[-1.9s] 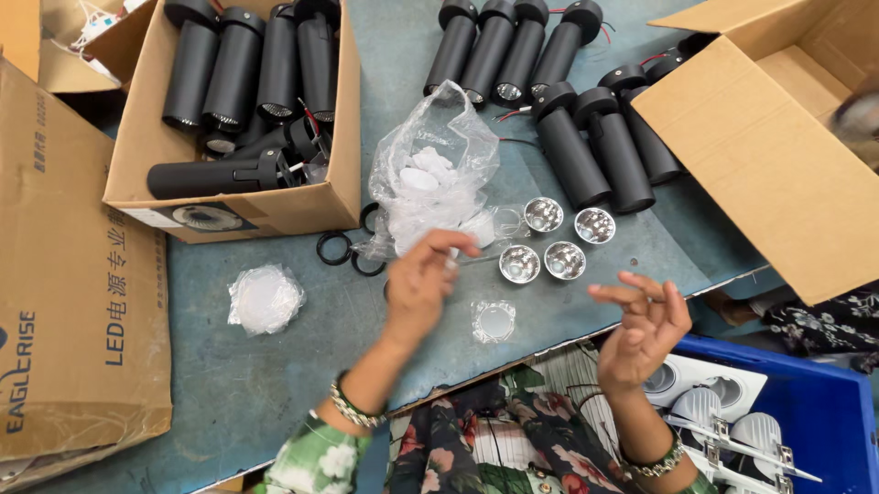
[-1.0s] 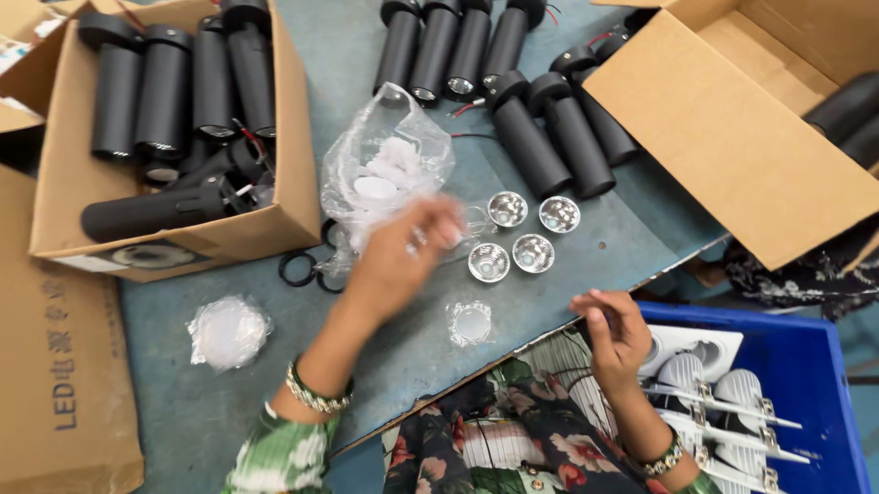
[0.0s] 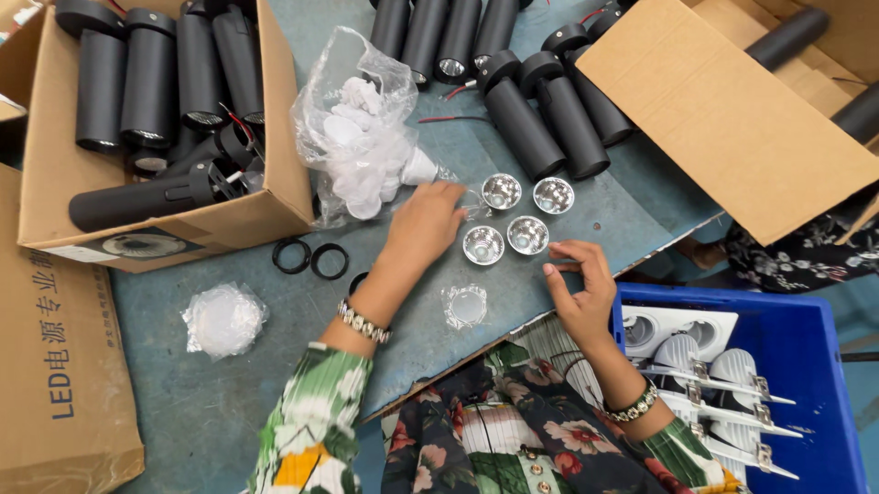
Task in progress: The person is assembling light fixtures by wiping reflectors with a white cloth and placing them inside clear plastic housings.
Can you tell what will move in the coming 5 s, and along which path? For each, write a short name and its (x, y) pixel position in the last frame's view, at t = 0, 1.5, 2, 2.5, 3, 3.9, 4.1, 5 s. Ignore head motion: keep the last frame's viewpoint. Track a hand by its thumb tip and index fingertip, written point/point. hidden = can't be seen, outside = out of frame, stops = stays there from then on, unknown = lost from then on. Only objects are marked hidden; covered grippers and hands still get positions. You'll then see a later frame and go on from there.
clear round lens: (468, 203) (481, 275) (493, 282) (491, 284) (489, 279) (514, 278) (502, 282) (487, 288)
left hand: (466, 216)/(463, 190) (486, 283)/(486, 270) (478, 292)/(486, 278) (471, 282)/(483, 283) (480, 288)/(483, 283) (446, 263)/(441, 260) (443, 269)/(456, 271) (478, 292)/(484, 291)
right hand: (549, 265)/(555, 246) (500, 284)/(498, 266) (517, 273)/(514, 262) (516, 276)/(512, 266) (501, 298)/(501, 277) (540, 271)/(533, 274) (532, 276)/(525, 279) (494, 312)/(491, 272)

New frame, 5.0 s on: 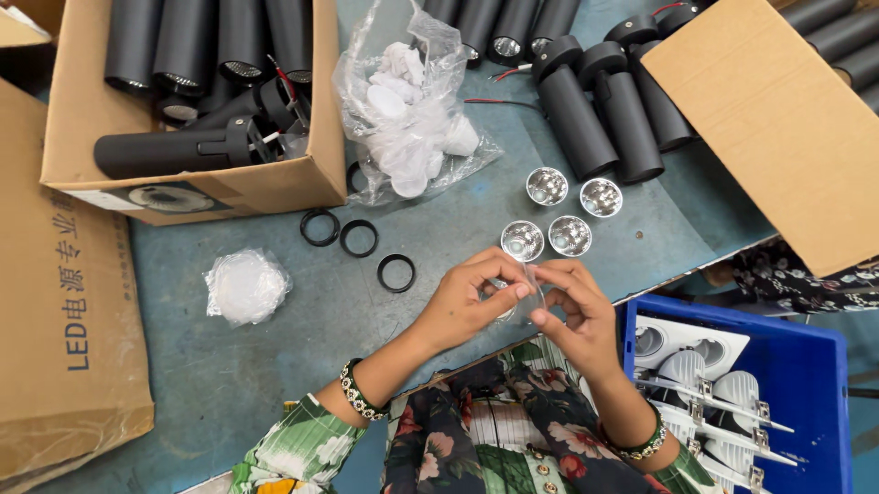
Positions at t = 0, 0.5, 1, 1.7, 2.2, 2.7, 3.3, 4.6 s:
clear round lens: (537, 290) (536, 294) (603, 282) (602, 292) (592, 289) (576, 283) (563, 282) (606, 296)
silver reflector cup: (522, 242) (522, 242) (522, 242) (522, 242) (522, 242) (521, 239) (549, 279) (552, 281)
left hand: (522, 291)/(527, 291) (523, 298)/(525, 295) (332, 158)/(324, 153) (277, 137)/(297, 113) (483, 257)/(487, 186) (526, 270)/(520, 220) (547, 310)/(562, 252) (527, 264)/(563, 253)
right hand: (533, 313)/(535, 271) (541, 317)/(537, 279) (640, 290)/(594, 268) (642, 300)/(599, 271) (622, 296)/(589, 263) (574, 301)/(574, 259) (556, 315)/(572, 271) (602, 315)/(608, 271)

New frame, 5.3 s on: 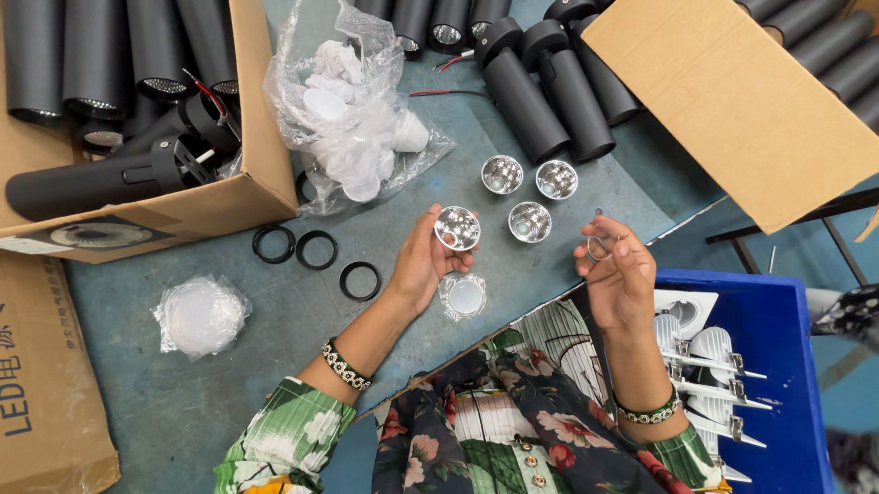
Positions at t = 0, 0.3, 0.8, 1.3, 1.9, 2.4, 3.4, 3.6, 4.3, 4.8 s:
clear round lens: (602, 244) (596, 242) (594, 242) (593, 245) (457, 304) (460, 296) stops
silver reflector cup: (457, 228) (474, 243) (467, 248) (460, 238) stops
white tissue sheet: hidden hidden hidden hidden hidden hidden (452, 282) (454, 272) (440, 271) (466, 267)
small crumpled white tissue: hidden hidden hidden hidden hidden hidden (498, 304) (508, 293) (492, 279) (529, 253)
left hand: (434, 208)/(474, 220) (457, 227)/(482, 225) (453, 224)/(474, 226) (445, 216)/(454, 214) (344, 119)/(356, 123) (312, 33)/(295, 24) (446, 269)/(443, 253) (455, 279)/(452, 260) (454, 280)/(448, 260) (428, 277)/(430, 254)
right hand: (624, 244)/(599, 221) (620, 240)/(596, 219) (615, 240)/(592, 219) (625, 236)/(596, 213) (451, 329)/(449, 287) (487, 298)/(486, 279) (497, 287)/(492, 297) (504, 267)/(490, 276) (462, 283)/(474, 279) (505, 246)/(513, 240)

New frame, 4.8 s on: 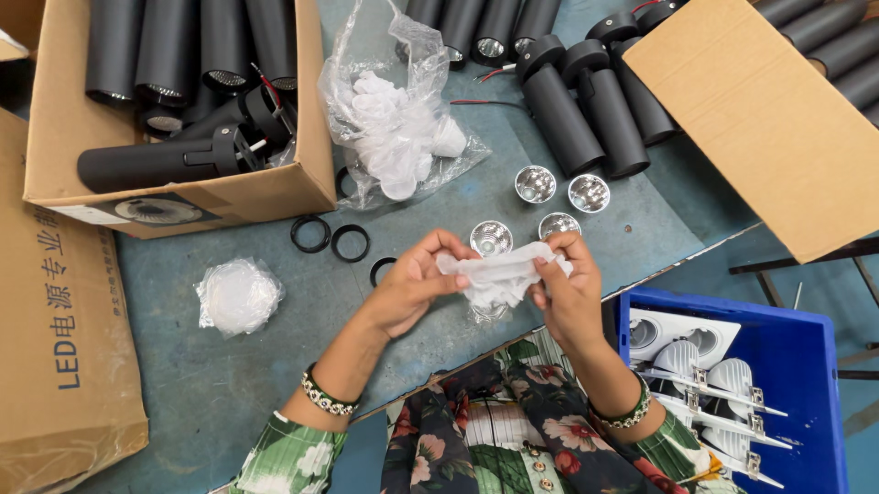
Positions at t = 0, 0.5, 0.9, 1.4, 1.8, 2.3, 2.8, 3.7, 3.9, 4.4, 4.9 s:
silver reflector cup: (490, 239) (490, 239) (490, 239) (488, 239) (462, 234) (447, 235) (455, 264) (463, 273) (467, 267) (482, 245) (486, 243)
white tissue sheet: (500, 273) (476, 288) (425, 240) (420, 228) (439, 232) (450, 226) (468, 258) (466, 274) (468, 262) (482, 238) (482, 239)
small crumpled white tissue: (562, 266) (548, 277) (571, 268) (532, 259) (500, 252) (504, 252) (511, 244) (495, 262) hidden hidden hidden
left hand: (464, 279)/(466, 257) (454, 245)/(464, 255) (398, 205)/(407, 218) (406, 207)/(414, 218) (405, 219)/(449, 208) (441, 231)/(448, 210) (444, 251)/(448, 218) (449, 265)/(467, 251) (456, 263)/(470, 245) (465, 259)/(467, 240) (444, 240)/(427, 207)
right hand: (539, 257)/(547, 252) (520, 273)/(527, 264) (527, 268)/(533, 236) (483, 267)/(483, 213) (456, 267)/(463, 206) (467, 249)/(474, 213) (489, 247)/(474, 225) (469, 265)/(455, 224) (469, 263)/(457, 227) (496, 237)/(477, 210) (494, 234)/(474, 212)

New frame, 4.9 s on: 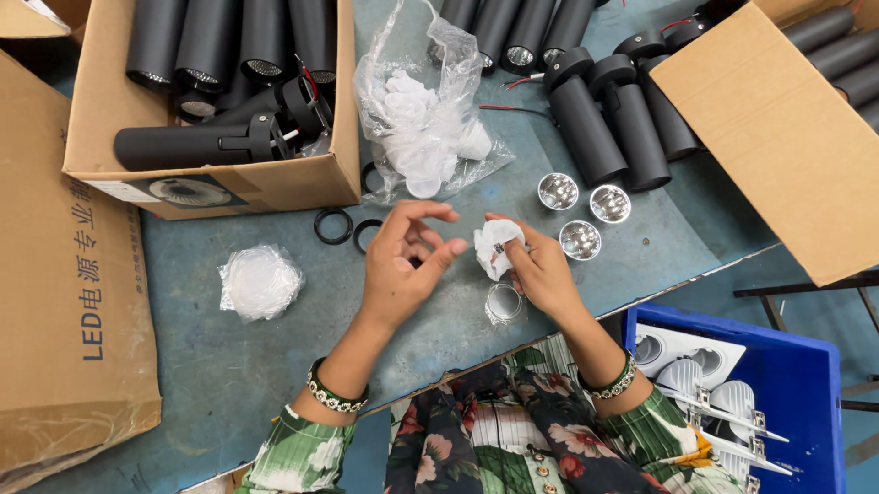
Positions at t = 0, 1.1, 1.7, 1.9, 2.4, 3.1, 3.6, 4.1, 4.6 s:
clear plastic bag of white wrapped parts: (423, 113) (423, 113) (423, 113) (423, 113) (423, 113) (423, 113) (423, 113) (424, 121) (451, 186)
silver reflector cup: (500, 250) (478, 255) (475, 260) (474, 255) (469, 251) (466, 264) (429, 183) hidden hidden
white tissue sheet: (496, 246) (478, 251) (477, 257) (476, 251) (469, 247) (466, 261) (429, 183) hidden hidden
small crumpled white tissue: hidden hidden hidden hidden hidden hidden (521, 249) (562, 237) hidden
left hand: (463, 243)/(448, 210) (489, 260)/(485, 225) (457, 252)/(482, 231) (470, 261)/(468, 219) (466, 255)/(465, 229) (460, 259)/(479, 247) (422, 183)/(437, 153) (436, 157)/(429, 164) (445, 216)/(433, 201)
right hand: (508, 241)/(489, 219) (488, 239)/(473, 221) (477, 256)/(466, 226) (481, 246)/(466, 225) (475, 250)/(465, 222) (471, 268)/(464, 217) (515, 252)/(494, 206) (529, 229)/(519, 212) (491, 239)/(471, 221)

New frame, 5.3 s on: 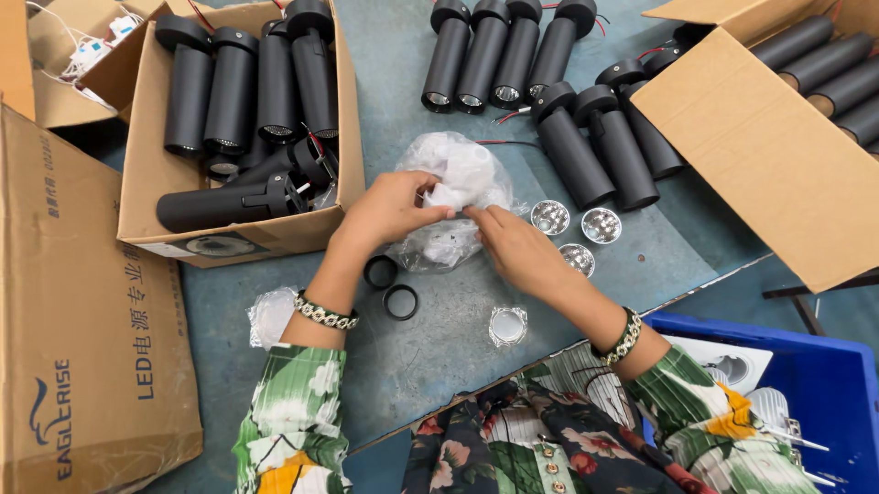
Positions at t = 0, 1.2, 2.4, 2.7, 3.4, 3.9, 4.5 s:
clear plastic bag of white wrapped parts: (450, 196) (452, 163) (442, 186) (446, 188) (447, 184) (452, 179) (447, 188)
small crumpled white tissue: hidden (617, 288) hidden hidden hidden hidden (646, 242)
white wrapped reflector: hidden hidden hidden hidden (472, 188) (512, 212) hidden
left hand: (449, 213)/(431, 182) (484, 255)/(475, 206) (429, 239)/(434, 230) (428, 248)/(435, 239) (441, 245)/(443, 222) (439, 233)/(440, 208) (558, 263)/(557, 229)
right hand: (478, 237)/(466, 209) (585, 273)/(577, 268) (456, 212)/(466, 190) (461, 225)/(475, 216) (481, 187)/(488, 186) (522, 205)/(524, 195) (666, 238)/(651, 217)

